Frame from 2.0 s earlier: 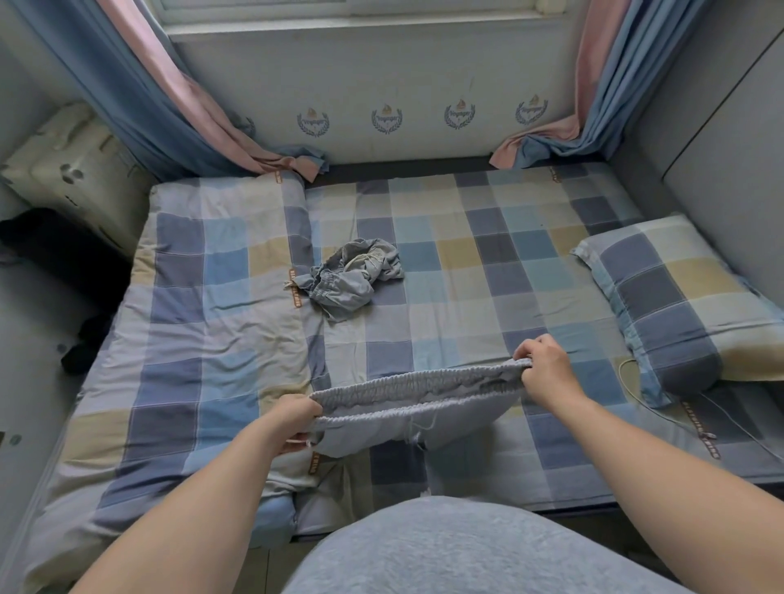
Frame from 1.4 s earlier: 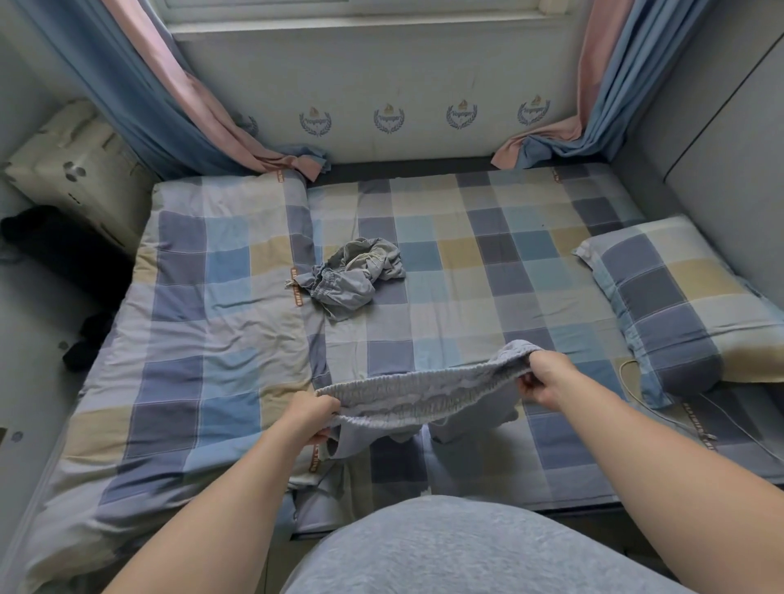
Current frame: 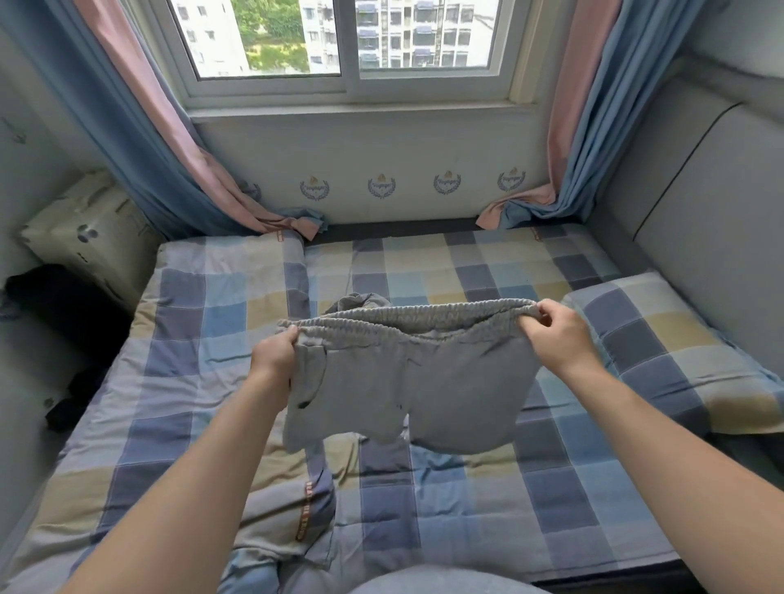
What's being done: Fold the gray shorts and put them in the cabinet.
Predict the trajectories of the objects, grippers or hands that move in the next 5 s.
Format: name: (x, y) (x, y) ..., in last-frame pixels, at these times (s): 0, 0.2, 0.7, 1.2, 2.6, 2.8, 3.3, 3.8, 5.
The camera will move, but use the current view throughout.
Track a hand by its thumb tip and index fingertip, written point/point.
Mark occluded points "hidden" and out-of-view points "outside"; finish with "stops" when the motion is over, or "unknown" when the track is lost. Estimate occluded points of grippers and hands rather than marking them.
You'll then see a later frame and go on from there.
gray sweat shorts: (410, 374) (408, 366) (411, 396) (449, 416) (483, 479) (481, 513) (486, 490) (480, 487) (521, 593)
left hand: (295, 329)/(309, 337) (319, 323)/(347, 331) (418, 365)/(423, 308) (428, 351)/(436, 338) (454, 554)/(461, 545) outside (451, 484)/(450, 489) (454, 475)/(419, 476) (485, 538)/(463, 533)
right hand: (524, 320)/(534, 332) (492, 310)/(502, 318) (412, 316)/(412, 316) (497, 351)/(457, 360) (527, 560)/(534, 548) outside (508, 482)/(510, 480) (522, 476)/(544, 486) (574, 591)/(580, 590)

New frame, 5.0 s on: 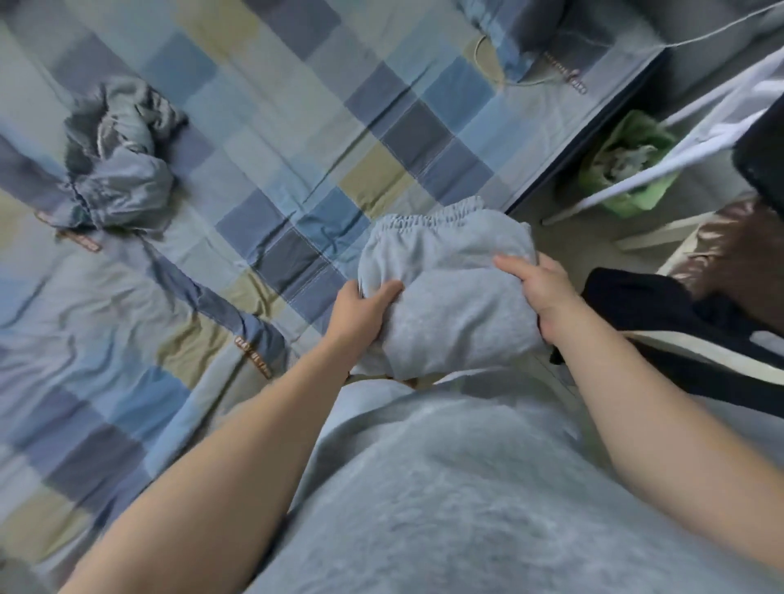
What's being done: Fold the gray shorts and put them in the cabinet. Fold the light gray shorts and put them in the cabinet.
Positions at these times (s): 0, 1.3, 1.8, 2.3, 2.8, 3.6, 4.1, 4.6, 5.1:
gray sweat shorts: (451, 294) outside outside outside outside outside outside stops
left hand: (399, 277)/(380, 286) outside outside outside outside outside outside outside outside
right hand: (493, 258)/(496, 253) outside outside outside outside outside outside outside outside

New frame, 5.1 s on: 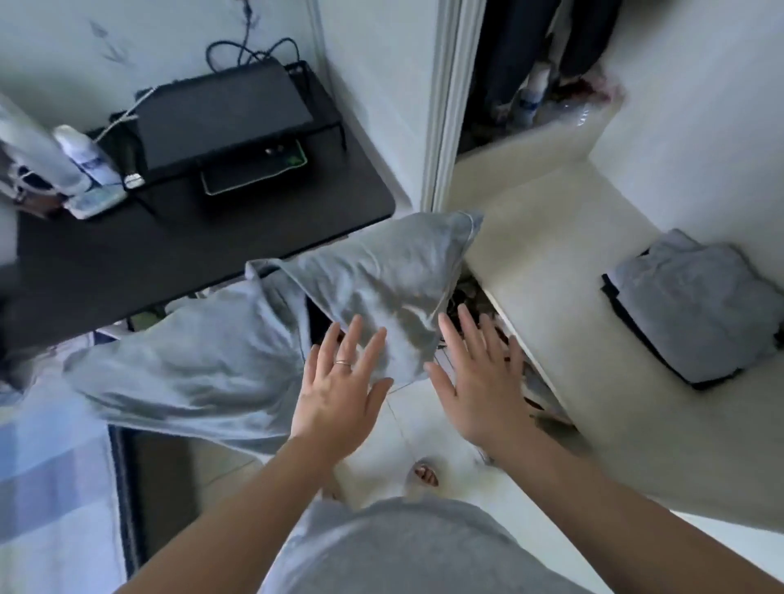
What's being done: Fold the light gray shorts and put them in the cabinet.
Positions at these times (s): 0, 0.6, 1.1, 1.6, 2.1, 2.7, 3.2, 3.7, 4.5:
left hand: (385, 378)/(377, 330) outside outside outside outside outside outside outside unknown
right hand: (430, 360)/(443, 314) outside outside outside outside outside outside outside outside

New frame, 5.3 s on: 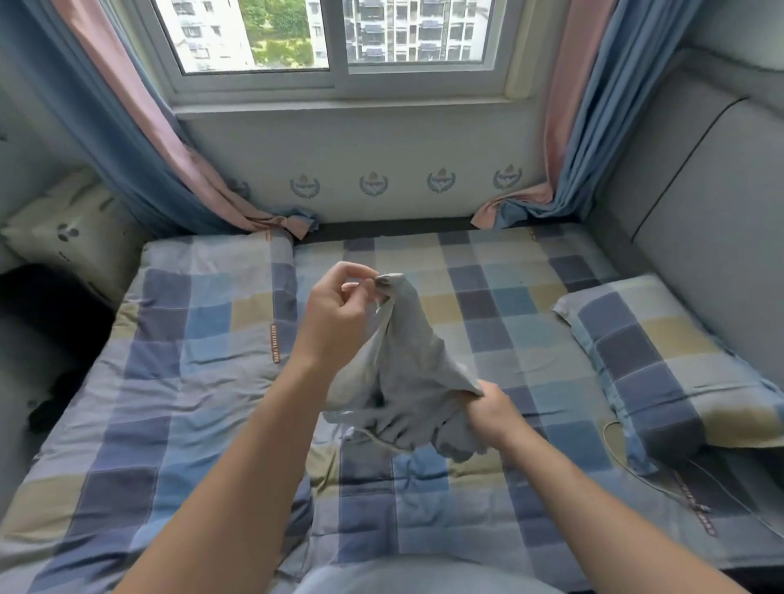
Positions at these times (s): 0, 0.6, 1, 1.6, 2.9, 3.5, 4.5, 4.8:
light gray drawstring shorts: (404, 380) (480, 413) (434, 382) (439, 421) (436, 442) (419, 442) (426, 412) (427, 431)
left hand: (368, 279)/(377, 281) (456, 381)/(460, 385) (435, 322)/(444, 328) (385, 317)/(395, 310) (286, 424)/(290, 429) (284, 425)/(291, 408) (300, 398)/(314, 402) (358, 356)/(375, 369)
right hand: (462, 392)/(451, 401) (476, 293)/(467, 294) (428, 395)/(436, 348) (455, 371)/(447, 372) (571, 420)/(566, 404) (570, 388)/(544, 379) (538, 357)/(549, 368) (475, 349)/(478, 353)

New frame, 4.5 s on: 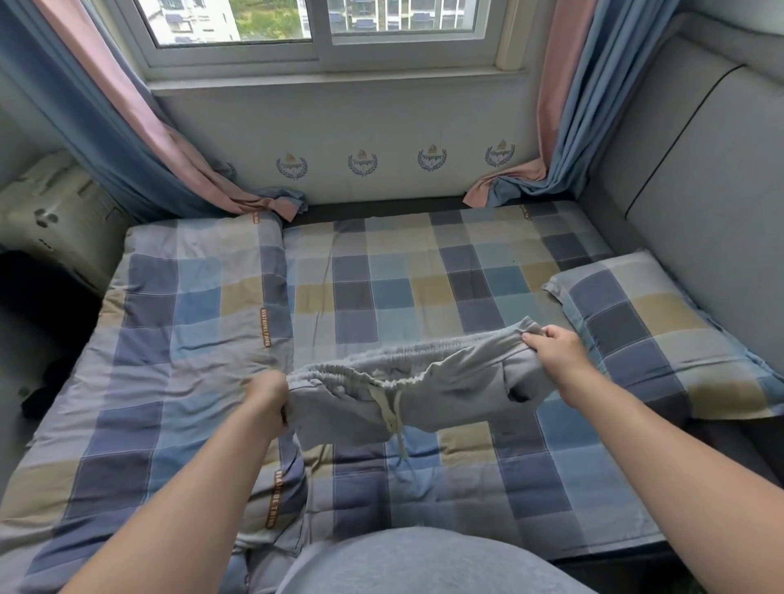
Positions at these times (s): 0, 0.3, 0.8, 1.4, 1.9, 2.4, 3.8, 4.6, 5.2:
light gray drawstring shorts: (410, 392) (410, 411) (398, 381) (407, 429) (392, 368) (396, 378) (397, 457) (382, 494) (319, 549)
left hand: (285, 380)/(299, 384) (341, 338)/(359, 350) (409, 353)/(404, 319) (352, 367)/(364, 349) (332, 320)/(346, 301) (339, 413)/(357, 395) (367, 433)/(347, 426) (357, 480)/(344, 487) (290, 508)/(289, 505)
right hand: (523, 335)/(534, 346) (458, 328)/(460, 332) (442, 347)/(408, 344) (430, 391)/(428, 368) (433, 314)/(432, 296) (448, 400)/(447, 398) (419, 425)/(442, 418) (399, 484)/(414, 492) (369, 561)/(374, 555)

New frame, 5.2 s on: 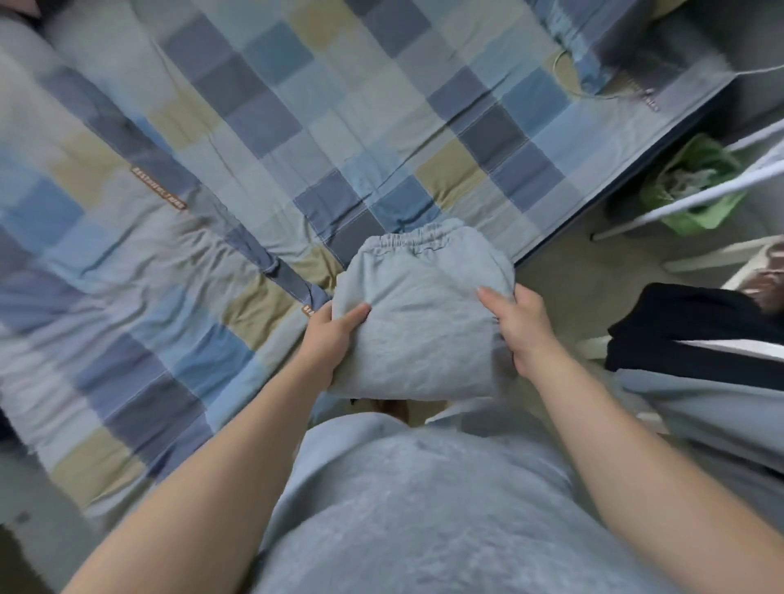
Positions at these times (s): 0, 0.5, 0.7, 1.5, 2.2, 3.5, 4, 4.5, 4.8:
light gray drawstring shorts: (423, 316) outside outside outside outside outside outside outside outside
left hand: (370, 306)/(364, 306) (700, 316)/(685, 297) outside outside outside outside outside outside outside
right hand: (477, 292)/(476, 287) outside outside outside outside outside outside outside outside

